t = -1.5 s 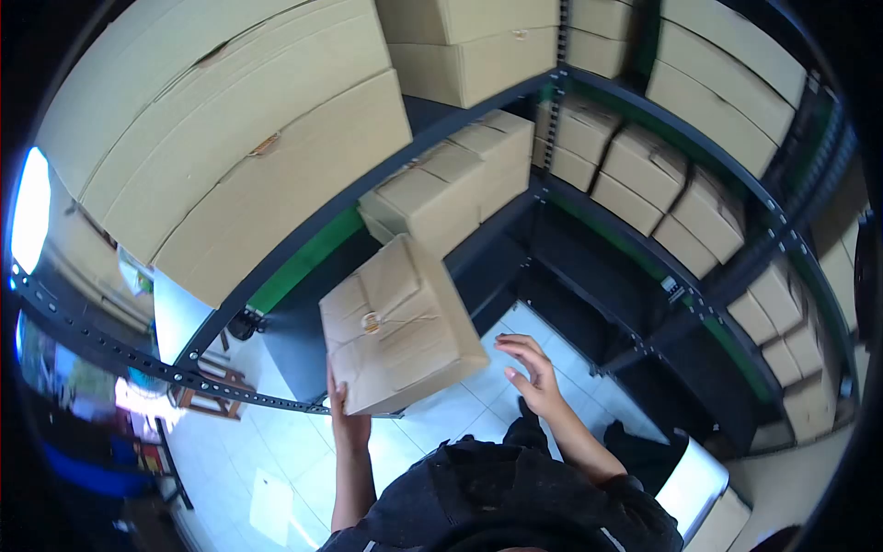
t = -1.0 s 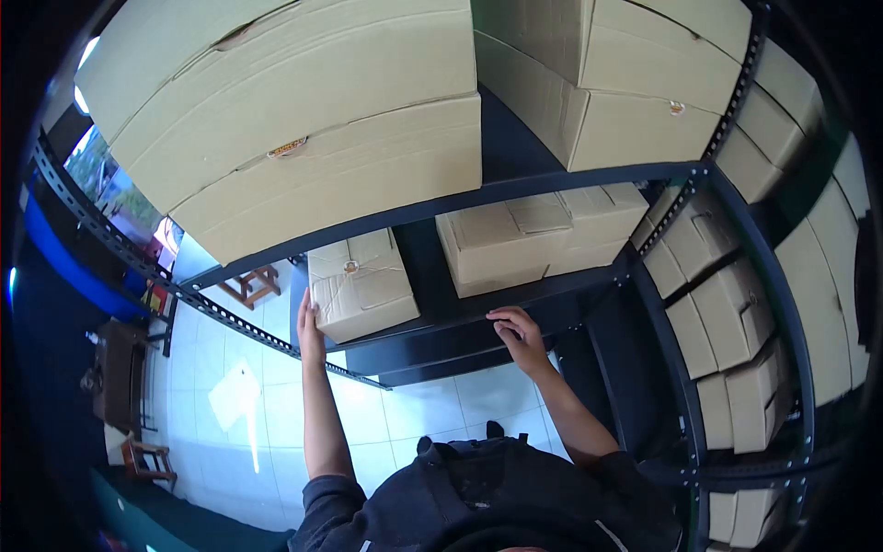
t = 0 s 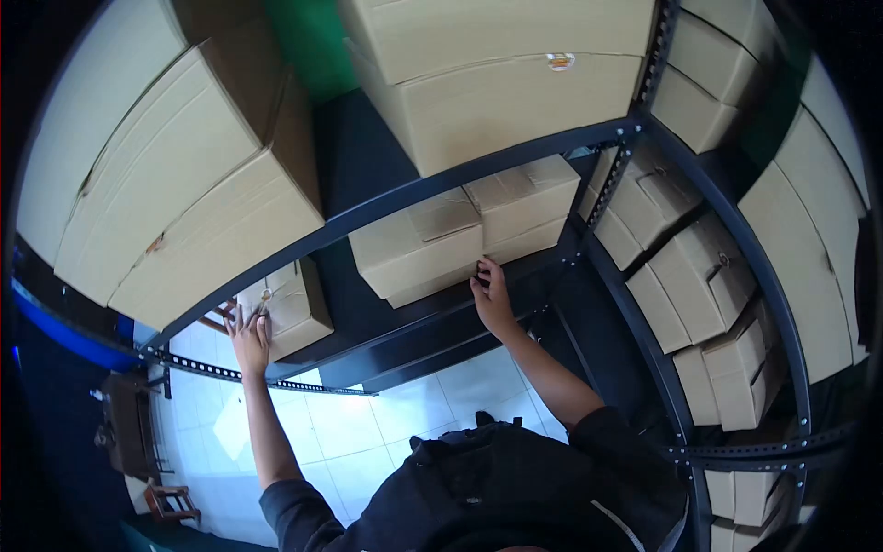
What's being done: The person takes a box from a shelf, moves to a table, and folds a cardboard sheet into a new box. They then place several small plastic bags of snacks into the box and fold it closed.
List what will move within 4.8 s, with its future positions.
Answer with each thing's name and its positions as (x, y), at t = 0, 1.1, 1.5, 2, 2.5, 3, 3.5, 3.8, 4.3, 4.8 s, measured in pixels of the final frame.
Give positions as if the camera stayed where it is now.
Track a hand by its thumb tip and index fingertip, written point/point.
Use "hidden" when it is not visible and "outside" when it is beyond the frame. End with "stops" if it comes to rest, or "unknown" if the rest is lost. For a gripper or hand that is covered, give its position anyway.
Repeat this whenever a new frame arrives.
stack of plain cardboard boxes with wider top box: (418, 248) (371, 257) (375, 257) (375, 257) (375, 257) (375, 257) (375, 257) (375, 257) (373, 261) (394, 253)
stack of two plain cardboard boxes: (524, 208) (524, 208) (513, 206) (511, 204) (507, 204) (499, 208) stops
left hand: (260, 319)/(259, 315) (307, 290)/(318, 270) (491, 302)/(473, 278) (483, 249)/(467, 227) (488, 249)/(464, 227) (459, 231)/(449, 220) (462, 236)/(449, 222) (475, 258)/(454, 236) (342, 310)/(338, 298) (352, 306)/(353, 296)
right hand: (472, 280)/(481, 259) (453, 286)/(454, 270) (579, 191)/(585, 181) (560, 175)/(554, 164) (571, 164)/(551, 155) (558, 187)/(546, 193) (560, 189)/(545, 202) (564, 212)/(551, 208) (443, 288)/(444, 263) (444, 284)/(451, 259)

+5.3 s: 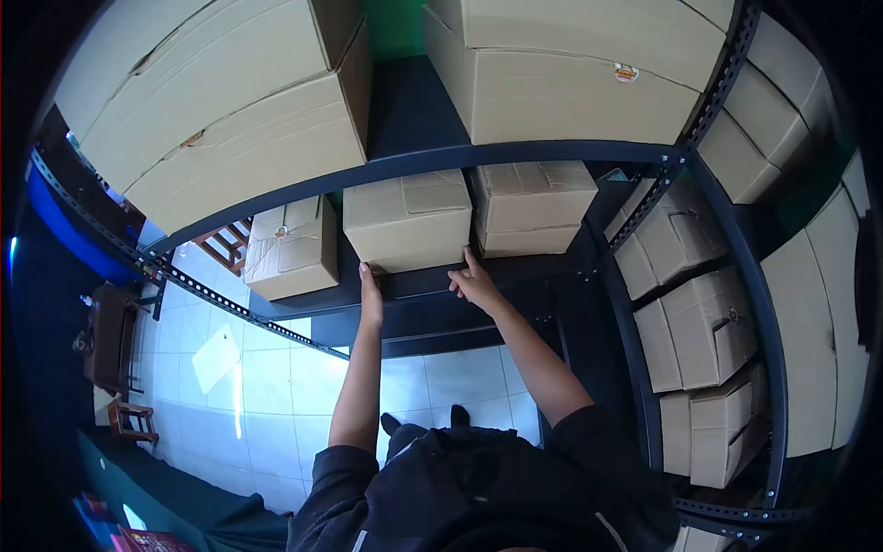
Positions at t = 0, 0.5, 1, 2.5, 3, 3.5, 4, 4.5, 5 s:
left hand: (359, 265)/(362, 257) (341, 326)/(332, 312) (277, 414)/(263, 401) outside outside outside outside unknown
right hand: (450, 274)/(467, 243) (417, 312)/(434, 278) (363, 355)/(384, 324) outside outside outside outside unknown

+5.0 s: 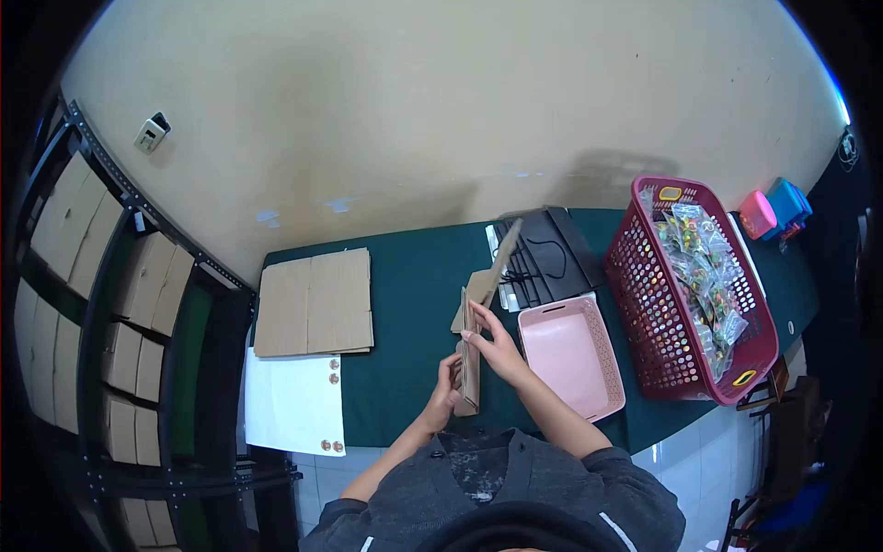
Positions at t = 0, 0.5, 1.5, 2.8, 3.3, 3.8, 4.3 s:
foldable brown cardboard box: (475, 324) (459, 327) (434, 341) (424, 315) (431, 316) stops
left hand: (456, 391)/(460, 354) (427, 354)/(423, 343) (373, 325)/(360, 326) (398, 369)/(394, 362) (396, 371)/(399, 365) (405, 361)/(374, 323) (397, 347)/(388, 314)
right hand: (467, 335)/(473, 304) (499, 329)/(500, 310) (455, 311)/(451, 305) (479, 226)/(457, 234) (507, 268)/(503, 294) (432, 326)/(425, 284) (463, 283)/(461, 225)

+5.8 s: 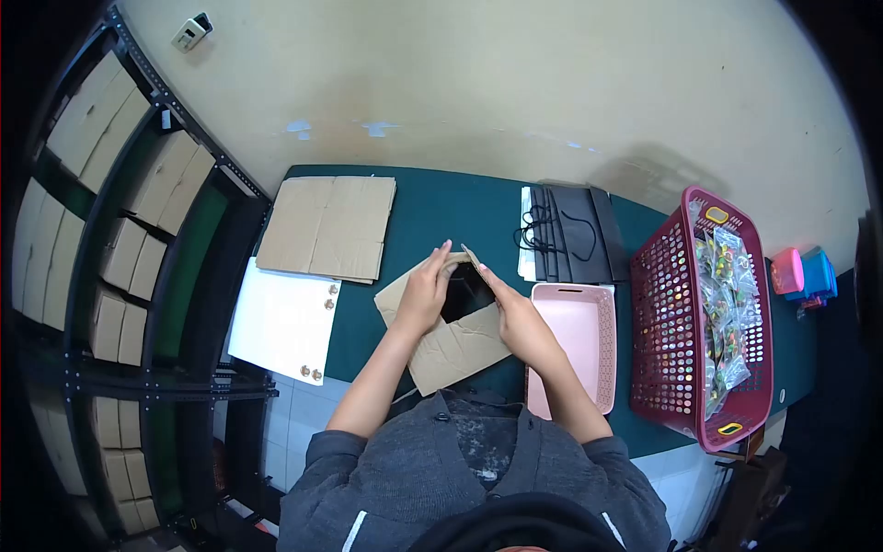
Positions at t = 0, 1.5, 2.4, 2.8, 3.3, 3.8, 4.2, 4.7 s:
foldable brown cardboard box: (448, 324) (432, 252) (448, 315) (447, 319) (446, 314) (475, 310) stops
left hand: (450, 266)/(449, 244) (336, 291)/(360, 274) (369, 317)/(361, 285) (422, 373)/(397, 315) (412, 357)/(399, 338) (426, 342)/(414, 298) (706, 351)/(719, 340) (749, 355)/(771, 325)
right hand: (503, 301)/(487, 265) (555, 264)/(523, 244) (524, 313)/(536, 283) (478, 327)/(492, 288) (476, 269)/(480, 263) (521, 262)/(546, 231) (779, 361)/(782, 353) (760, 360)/(761, 347)

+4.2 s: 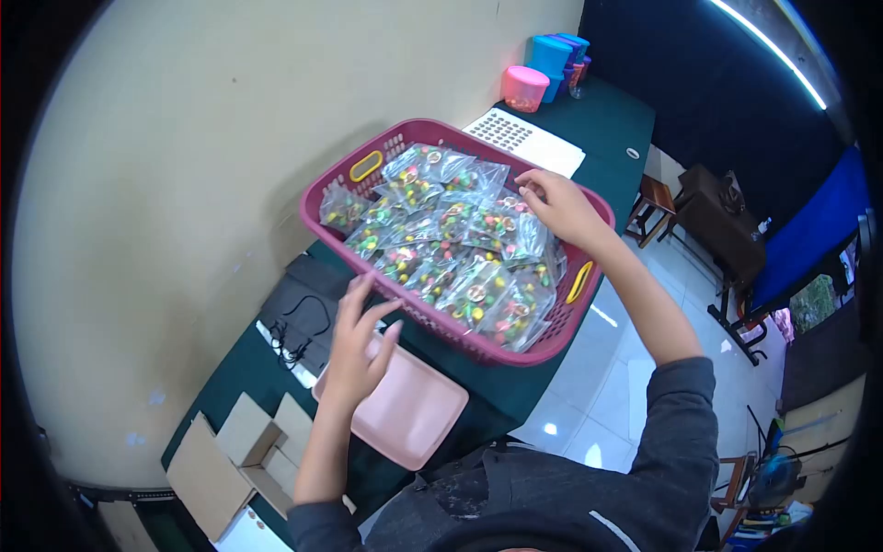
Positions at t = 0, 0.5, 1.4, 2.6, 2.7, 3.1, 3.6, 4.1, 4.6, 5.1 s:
clear bag of colorful snacks: hidden (502, 196) (348, 219) (338, 374) (358, 381) (367, 386) (348, 402) hidden hidden hidden
clear bag of colorful snacks: hidden hidden hidden hidden hidden (479, 264) (380, 320) (363, 352) (341, 414) (357, 451)
clear bag of colorful snacks: hidden hidden hidden hidden hidden (494, 273) (415, 340) (410, 384) (349, 409) (331, 401)
clear bag of colorful snacks: hidden hidden hidden hidden hidden hidden (315, 286) (312, 371) (273, 411) (267, 430)
left hand: (396, 329)/(397, 305) (503, 222)/(493, 172) (315, 210)/(337, 208) (335, 369)/(314, 369) (354, 375)/(335, 375) (359, 381)/(315, 386) (366, 343)/(355, 306) (358, 382)/(337, 369) (306, 424)/(289, 412) (297, 441)/(285, 427)
right hand: (525, 193)/(524, 181) (526, 205)/(513, 194) (472, 227)/(464, 222) (505, 307)/(475, 296) (511, 308)/(483, 298) (486, 252)/(476, 245) (373, 296)/(349, 276) (364, 326)/(349, 303) (355, 401)/(344, 410) (325, 445)/(326, 417)

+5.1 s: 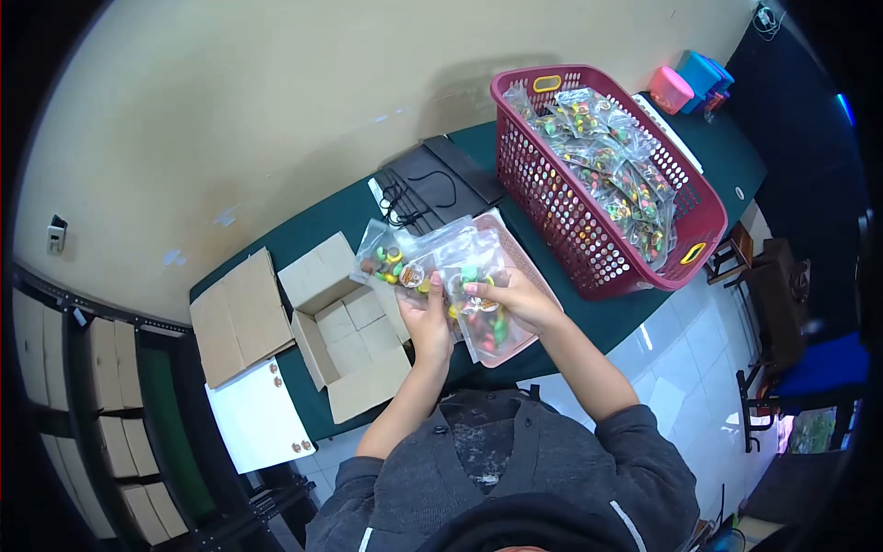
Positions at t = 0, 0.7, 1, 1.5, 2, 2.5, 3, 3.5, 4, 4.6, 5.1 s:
clear bag of colorful snacks: (484, 310) (488, 331) stops
clear bag of colorful snacks: (447, 266) (473, 270) (469, 271) stops
clear bag of colorful snacks: (390, 259) (409, 283) (488, 267) (514, 280) (511, 285) (511, 291) stops
clear bag of colorful snacks: hidden hidden hidden hidden (655, 182) (538, 253) (474, 304) (333, 368) (305, 388) (311, 365) (323, 341)
left hand: (431, 277)/(413, 263) (432, 288)/(418, 277) (449, 302)/(448, 278) (516, 305)/(509, 298) (514, 307)/(509, 300) (479, 284)/(498, 273) (469, 310)/(464, 302) (326, 373)/(329, 362) (289, 395)/(293, 377) (312, 370)/(304, 351) (311, 343)/(319, 333)
right hand: (472, 286)/(470, 264) (494, 290)/(501, 272) (532, 258)/(525, 254) (646, 166)/(650, 153) (656, 171)/(659, 173) (590, 280)/(590, 283) (494, 320)/(490, 315) (341, 364)/(334, 363) (313, 386)/(309, 377) (307, 349)/(303, 347) (322, 312)/(318, 307)

